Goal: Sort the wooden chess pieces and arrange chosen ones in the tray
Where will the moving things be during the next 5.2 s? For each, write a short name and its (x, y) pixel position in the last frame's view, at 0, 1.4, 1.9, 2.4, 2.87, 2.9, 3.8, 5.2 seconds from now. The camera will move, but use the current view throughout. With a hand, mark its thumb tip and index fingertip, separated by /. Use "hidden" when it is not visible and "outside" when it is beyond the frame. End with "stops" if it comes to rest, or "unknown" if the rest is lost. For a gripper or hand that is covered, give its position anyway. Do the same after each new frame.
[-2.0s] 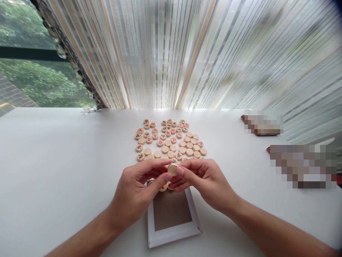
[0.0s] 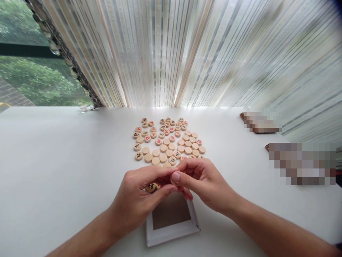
round wooden chess piece with black character: (174, 178) (174, 173) (173, 171) (172, 170) (172, 169) (172, 169) (173, 175) (169, 184)
left hand: (175, 186)/(184, 170) (172, 181)/(177, 166) (170, 178)/(175, 167) (171, 173)/(174, 165) (170, 173)/(173, 166) (170, 173)/(173, 167) (161, 172)/(167, 169) (154, 163)/(158, 159)
right hand: (169, 182)/(174, 183) (173, 183)/(170, 173) (170, 189)/(168, 175) (171, 186)/(167, 175) (176, 170)/(170, 167) (177, 168)/(171, 169) (172, 183)/(170, 172) (173, 186)/(170, 183)

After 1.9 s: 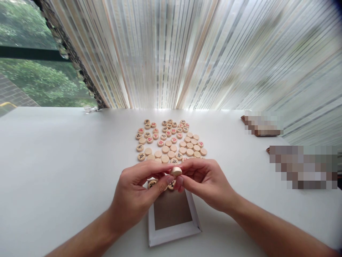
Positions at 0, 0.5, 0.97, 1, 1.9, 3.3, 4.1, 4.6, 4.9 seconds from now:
round wooden chess piece with black character: (176, 171) (175, 171) (174, 170) (174, 170) (175, 175) (172, 184) stops
left hand: (172, 178)/(177, 168) (174, 173)/(177, 166) (173, 173)/(176, 166) (173, 174)/(175, 167) (164, 173)/(170, 169) (157, 163)/(160, 160) (157, 163)/(161, 159) (146, 152)/(149, 148) (144, 148)/(144, 145)
right hand: (173, 189)/(171, 176) (174, 186)/(170, 176) (179, 171)/(173, 167) (179, 169)/(173, 169) (175, 183)/(172, 173) (175, 187)/(172, 184) (176, 186)/(174, 186) (185, 153)/(188, 167) (189, 146)/(193, 161)

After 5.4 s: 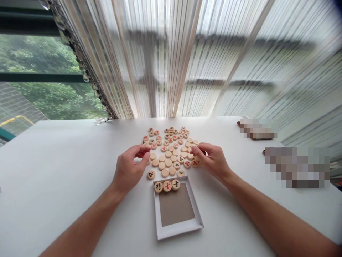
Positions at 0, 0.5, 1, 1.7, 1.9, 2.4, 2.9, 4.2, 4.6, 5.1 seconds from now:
round wooden chess piece with red character: (176, 146) (176, 146) (176, 146) (176, 146) (176, 146) (176, 146) (176, 146) (180, 142) (176, 148) (179, 166)
left hand: (150, 153)/(150, 151) (141, 149)/(143, 148) (149, 139)/(151, 138) (149, 143)/(150, 141) (149, 144)/(151, 142) (151, 145)/(153, 145) (153, 145)/(156, 146) (152, 147)/(156, 147) (160, 145)/(162, 145) (182, 170)/(183, 165)
right hand: (192, 147)/(193, 158) (195, 133)/(192, 141) (191, 126)/(188, 133) (196, 125)/(192, 133) (197, 124)/(193, 132) (192, 129)/(190, 135) (179, 142)/(173, 138) (179, 144)/(176, 143) (175, 148)/(175, 145) (182, 171)/(181, 164)

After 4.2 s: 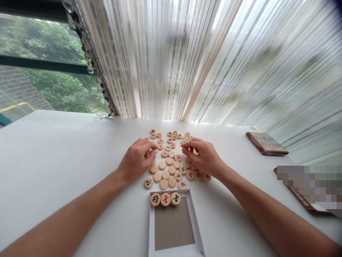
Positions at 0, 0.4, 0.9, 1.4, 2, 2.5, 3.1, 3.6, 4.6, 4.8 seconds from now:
round wooden chess piece with red character: (184, 148) (180, 156) (184, 180) (188, 190) (186, 189) (187, 195) (184, 185) (184, 185) (187, 193) (187, 189)
left hand: (153, 150)/(157, 151) (162, 151)/(165, 150) (187, 185)/(188, 178) (185, 192)/(189, 187) (186, 191)/(192, 186) (189, 197)/(190, 189) (182, 188)/(188, 177) (184, 186)/(187, 177) (187, 201)/(197, 190) (186, 195)/(190, 182)
right hand: (183, 151)/(179, 149) (180, 157)/(179, 152) (187, 187)/(186, 177) (187, 195)/(191, 187) (188, 196)/(190, 189) (188, 200)/(190, 189) (188, 186)/(186, 180) (186, 192)/(186, 177) (188, 194)/(193, 195) (189, 190)/(187, 183)

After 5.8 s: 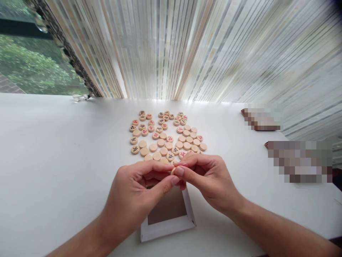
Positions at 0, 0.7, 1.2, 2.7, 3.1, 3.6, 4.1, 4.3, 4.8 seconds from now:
round wooden chess piece with red character: (175, 172) (178, 170) (175, 174) (175, 169) (174, 171) (174, 171) (172, 168) (173, 165) (176, 167)
left hand: (180, 180)/(182, 173) (176, 176)/(181, 166) (182, 183)/(182, 173) (179, 179)/(175, 164) (178, 175)/(176, 167) (174, 174)/(177, 168) (175, 170)/(178, 167) (176, 169)/(176, 157) (177, 174)/(178, 162)
right hand: (173, 175)/(177, 175) (171, 187)/(178, 166) (173, 180)/(180, 174) (172, 181)/(173, 161) (172, 180)/(172, 163) (177, 178)/(178, 164) (172, 173)/(174, 166) (176, 168)/(173, 158) (171, 183)/(174, 161)

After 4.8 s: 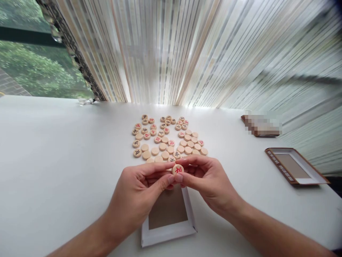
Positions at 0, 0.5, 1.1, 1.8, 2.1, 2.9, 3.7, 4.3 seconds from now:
left hand: (179, 178)/(180, 166) (179, 176)/(181, 167) (180, 179)/(184, 167) (176, 175)/(176, 164) (176, 174)/(174, 162) (176, 174)/(175, 161) (176, 170)/(178, 163) (175, 172)/(175, 160)
right hand: (174, 187)/(176, 165) (179, 171)/(175, 166) (173, 187)/(175, 166) (175, 178)/(176, 163) (177, 176)/(177, 164) (176, 177)/(175, 160) (176, 177)/(174, 166) (177, 172)/(174, 159)

